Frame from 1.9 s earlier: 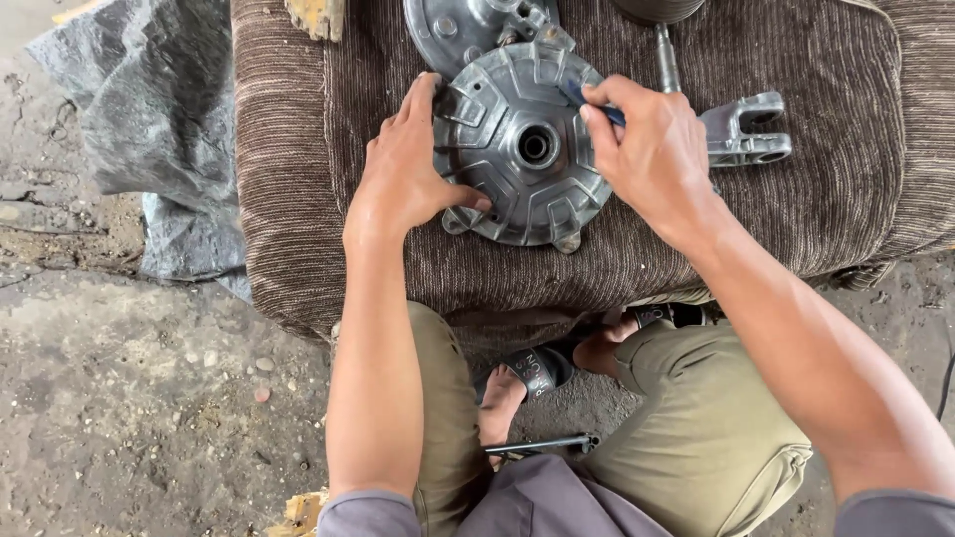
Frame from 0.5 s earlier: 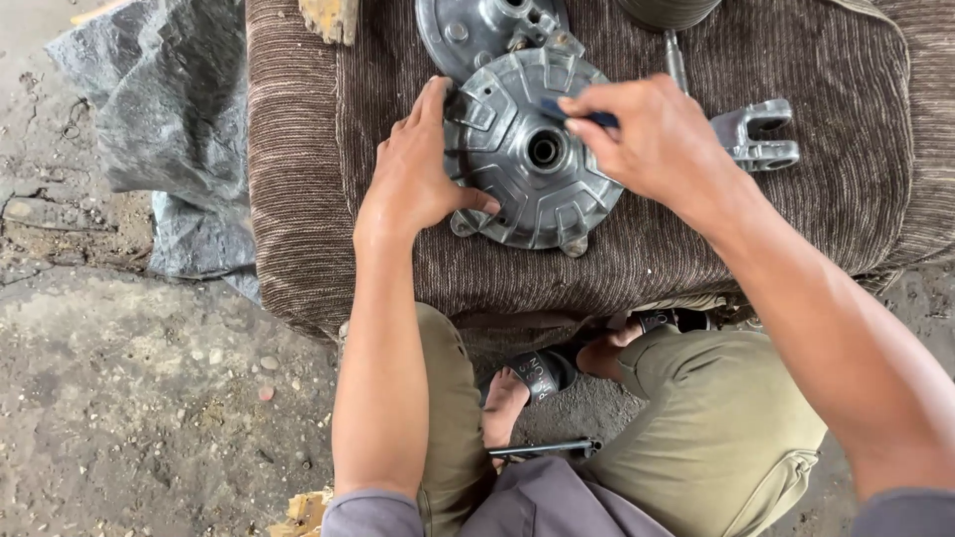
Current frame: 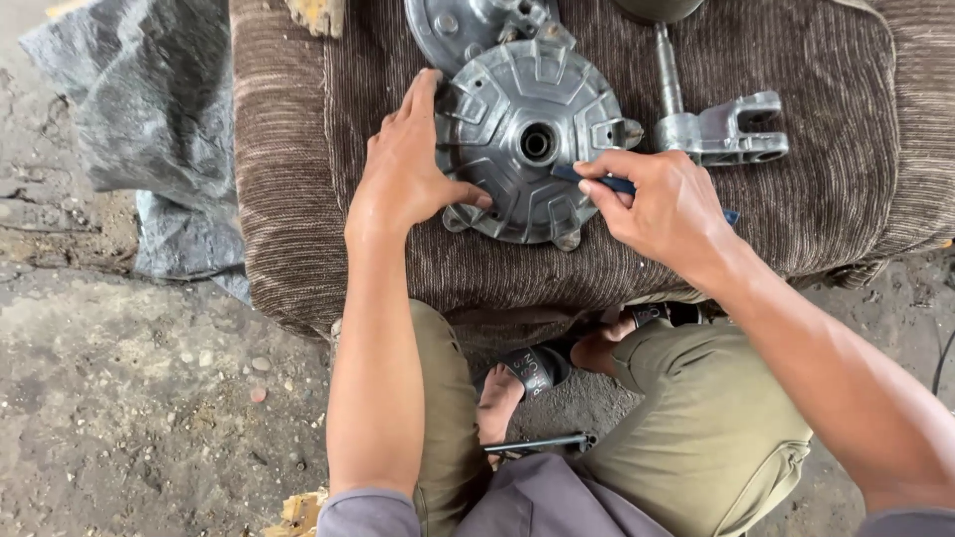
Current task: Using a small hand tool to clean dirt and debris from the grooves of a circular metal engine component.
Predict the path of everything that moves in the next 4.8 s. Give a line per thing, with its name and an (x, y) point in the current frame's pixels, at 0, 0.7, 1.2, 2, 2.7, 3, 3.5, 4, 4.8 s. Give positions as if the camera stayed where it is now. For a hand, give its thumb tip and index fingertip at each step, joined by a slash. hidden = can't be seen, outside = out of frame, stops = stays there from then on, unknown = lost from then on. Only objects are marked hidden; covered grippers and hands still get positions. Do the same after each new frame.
blue toothbrush: (625, 186) (623, 129) (621, 115) (614, 154) (623, 179) (626, 137) (629, 173) (626, 218) (610, 192)
right hand: (587, 186)/(581, 173) (593, 123)/(589, 112) (594, 107)/(591, 96) (593, 146)/(586, 132) (594, 172)/(589, 152) (598, 134)/(593, 121) (604, 169)/(596, 154) (600, 212)/(596, 196) (566, 188)/(545, 188)

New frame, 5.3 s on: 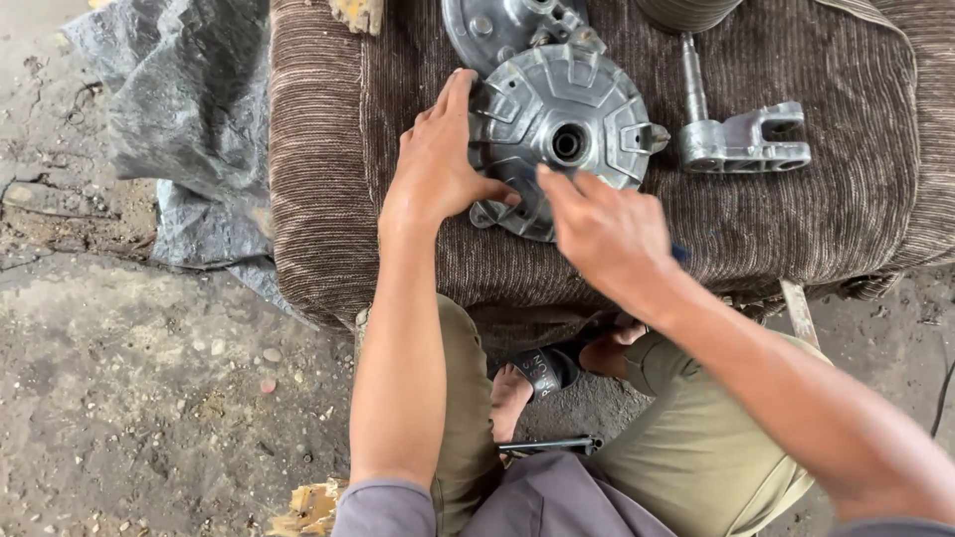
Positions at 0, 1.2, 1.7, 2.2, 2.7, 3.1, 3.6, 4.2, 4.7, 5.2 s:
blue toothbrush: (604, 216) (646, 241) (641, 238) (641, 240) (658, 210) (670, 201) (676, 183) (671, 175) (665, 162) (663, 185)
right hand: (559, 191)/(545, 166) (588, 224)/(588, 235) (597, 233)/(587, 221) (610, 227)/(600, 220) (626, 201)/(616, 192) (630, 196)/(625, 182) (646, 177)/(641, 166) (638, 166)/(633, 154) (632, 155)/(626, 151) (627, 181)/(621, 168)

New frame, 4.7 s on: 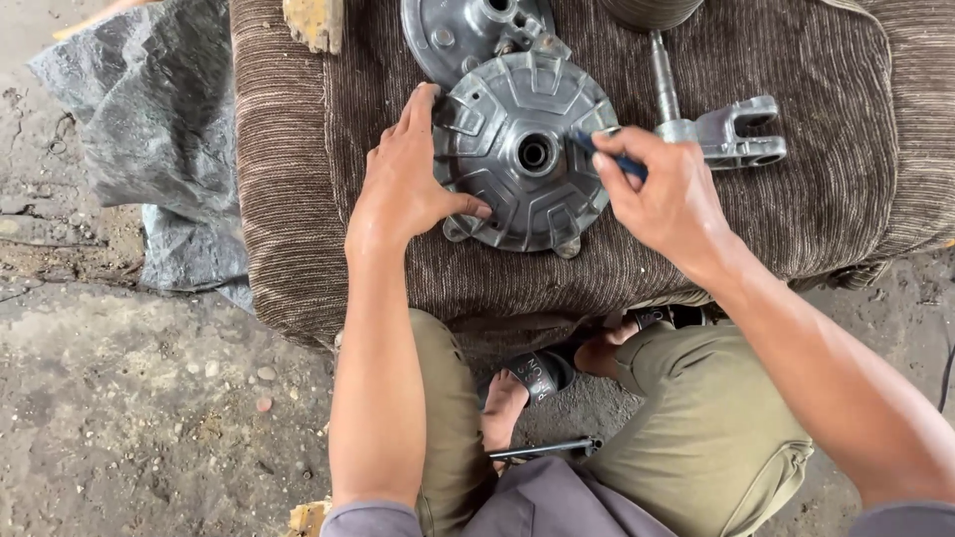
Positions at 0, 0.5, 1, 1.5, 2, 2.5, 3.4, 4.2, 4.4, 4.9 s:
blue toothbrush: (634, 167) (634, 190) (636, 185) (639, 170) (643, 163) (641, 147) (640, 184) (638, 167) (638, 178) (639, 163)
right hand: (600, 163)/(595, 158) (598, 189)/(591, 175) (598, 182)/(595, 165) (601, 166)/(600, 154) (608, 157)/(604, 150) (607, 141)/(608, 132) (609, 179)/(607, 162) (612, 160)/(610, 148) (610, 173)/(608, 160) (609, 154)/(606, 145)

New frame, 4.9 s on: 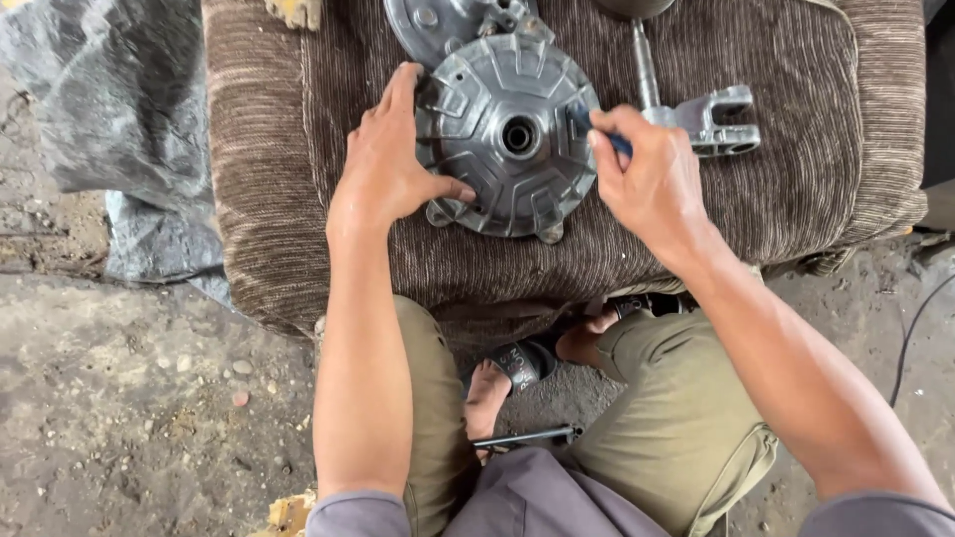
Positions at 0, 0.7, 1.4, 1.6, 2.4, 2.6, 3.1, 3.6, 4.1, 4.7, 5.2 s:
blue toothbrush: (622, 146) (647, 159) (645, 132) (640, 120) (665, 88) (660, 95) (666, 100) (622, 149) (603, 167) (624, 139) (628, 134)
right hand: (593, 137)/(590, 129) (613, 151)/(611, 138) (614, 123)/(612, 111) (615, 117)/(614, 108) (629, 96)/(626, 89) (612, 106)/(615, 99) (625, 109)/(622, 101) (586, 145)/(588, 146) (569, 167)/(570, 159) (592, 132)/(593, 133) (596, 128)/(594, 125)

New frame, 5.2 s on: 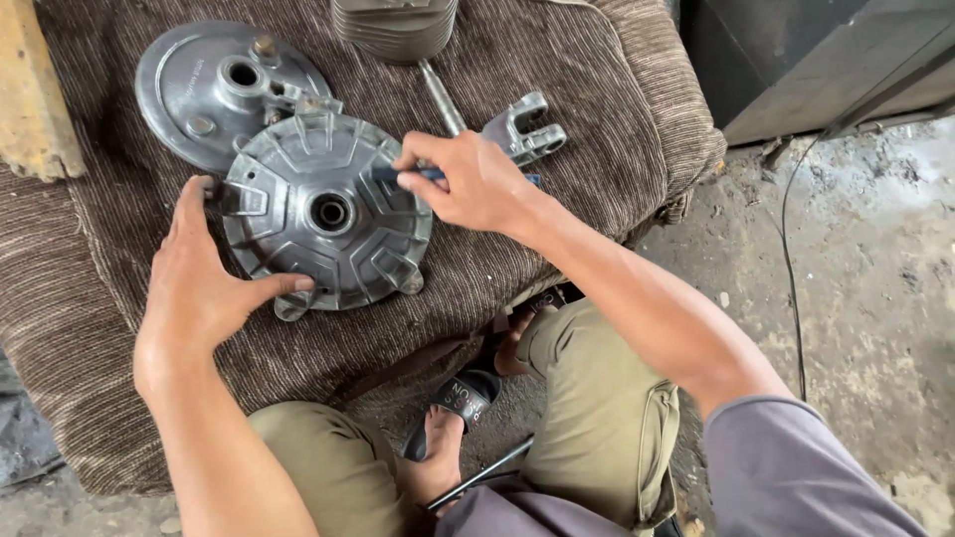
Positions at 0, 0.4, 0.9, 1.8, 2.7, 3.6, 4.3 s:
blue toothbrush: (436, 176) (438, 201) (434, 208) (432, 197) (434, 176) (432, 192) (420, 224)
right hand: (403, 180)/(401, 178) (405, 219)/(403, 217) (409, 226)/(407, 229) (400, 211)/(399, 217) (405, 183)/(403, 187) (399, 202)/(404, 213) (395, 238)/(391, 236)

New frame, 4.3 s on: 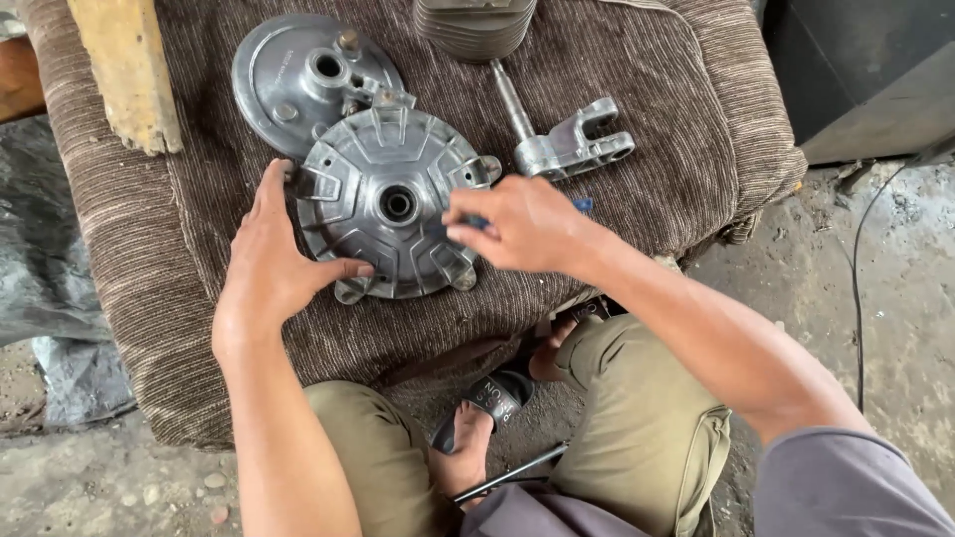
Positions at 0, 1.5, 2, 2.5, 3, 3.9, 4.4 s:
blue toothbrush: (480, 221) (487, 206) (484, 237) (487, 163) (496, 204) (502, 196) (415, 154)
right hand: (455, 233)/(450, 230) (460, 215)/(458, 210) (458, 247)/(458, 252) (457, 176)/(459, 168) (466, 221)/(464, 215) (468, 213)/(465, 205) (377, 170)/(386, 165)

